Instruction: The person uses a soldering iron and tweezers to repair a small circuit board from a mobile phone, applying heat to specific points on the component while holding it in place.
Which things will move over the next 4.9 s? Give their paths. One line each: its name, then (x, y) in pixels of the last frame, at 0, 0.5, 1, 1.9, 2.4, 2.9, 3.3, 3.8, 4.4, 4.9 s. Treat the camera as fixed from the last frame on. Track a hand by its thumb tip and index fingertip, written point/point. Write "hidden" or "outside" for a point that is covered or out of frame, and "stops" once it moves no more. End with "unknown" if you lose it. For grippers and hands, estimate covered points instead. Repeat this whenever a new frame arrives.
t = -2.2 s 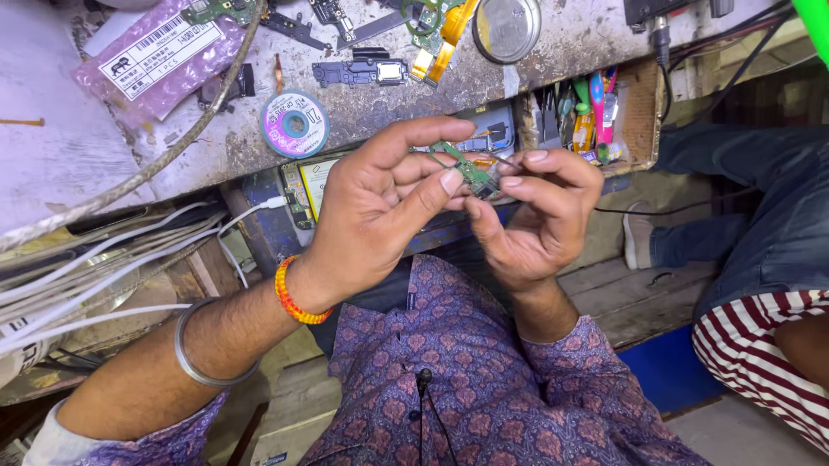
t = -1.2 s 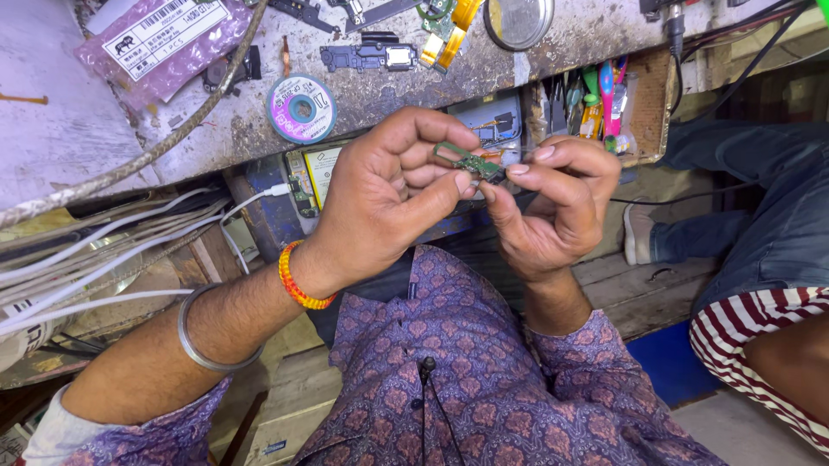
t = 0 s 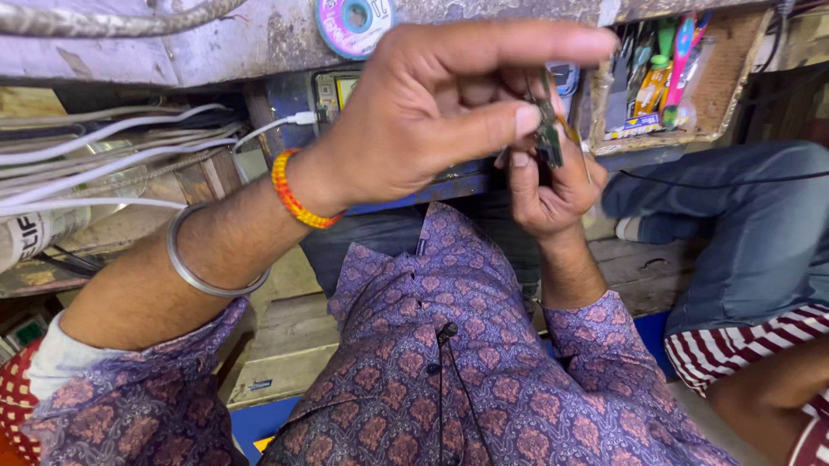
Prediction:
small green circuit board with flex cable: (547, 127) (517, 244) (505, 58) (514, 63) (504, 62) (496, 66) (490, 60) (494, 65) (491, 45) (494, 46)
black metal tweezers: hidden hidden hidden hidden hidden (615, 70) (650, 76) (670, 163) (579, 117) (554, 123)
left hand: (523, 127)/(578, 64) (509, 235)/(548, 240) (475, 49)/(511, 25) (489, 63)/(506, 40) (481, 64)/(492, 41) (471, 66)/(487, 46) (463, 65)/(478, 46) (476, 72)/(496, 32) (476, 64)/(490, 1) (477, 66)/outside
right hand: (521, 153)/(523, 136) (498, 196)/(515, 161) (511, 155)/(508, 147) (508, 156)/(504, 153) (675, 95)/(682, 91) (608, 86)/(626, 73) (653, 121)/(663, 94) (643, 136)/(676, 110) (540, 111)/(571, 111) (506, 110)/(538, 102)

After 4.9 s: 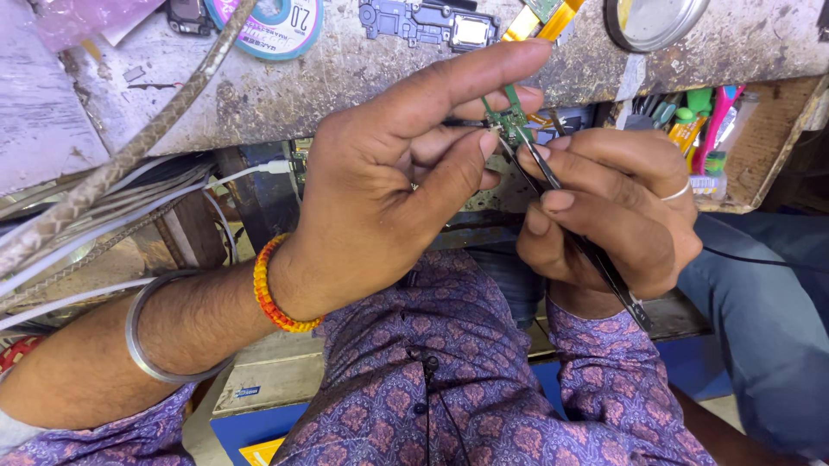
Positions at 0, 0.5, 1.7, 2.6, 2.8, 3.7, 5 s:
left hand: (484, 142)/(515, 63) (481, 143)/(513, 61) (483, 146)/(511, 43) (480, 145)/(510, 47) stops
right hand: (519, 200)/(561, 199) (523, 200)/(569, 191) (519, 195)/(565, 184) (514, 196)/(561, 184) (516, 193)/(561, 182) (518, 192)/(563, 181) (517, 192)/(557, 191)

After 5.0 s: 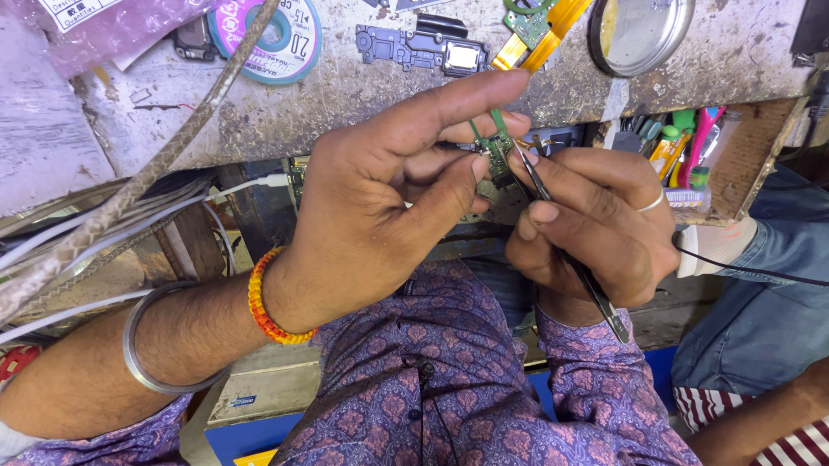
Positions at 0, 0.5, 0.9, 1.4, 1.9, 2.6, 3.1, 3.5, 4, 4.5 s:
right hand: (511, 211)/(551, 210) (524, 218)/(569, 219) (519, 209)/(562, 216) (513, 209)/(557, 216) (519, 206)/(562, 216) (517, 206)/(560, 216) (520, 206)/(564, 216) stops

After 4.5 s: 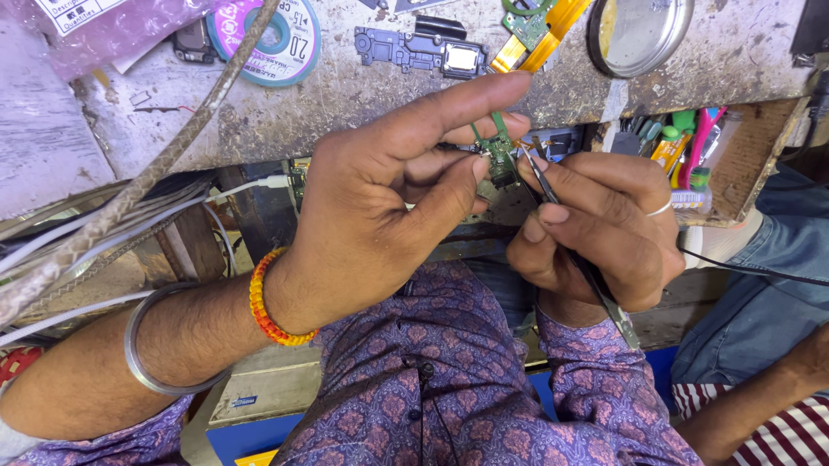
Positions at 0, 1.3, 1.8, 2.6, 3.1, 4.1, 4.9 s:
small green circuit board with flex cable: (497, 151) (485, 149) (481, 157) stops
black metal tweezers: (574, 247) (613, 216) (673, 225) (621, 222) (620, 220) (619, 219) (628, 219)
left hand: (480, 170)/(508, 77) (472, 181)/(510, 114) (468, 193)/(509, 107) (470, 197)/(517, 107) (475, 195)/(513, 109) (471, 189)/(515, 102) (474, 190)/(510, 112)
right hand: (521, 212)/(565, 218) (585, 187)/(644, 188) (615, 216)/(657, 179) (543, 200)/(581, 181) (543, 197)/(578, 178) (542, 192)/(573, 177) (551, 190)/(589, 176)

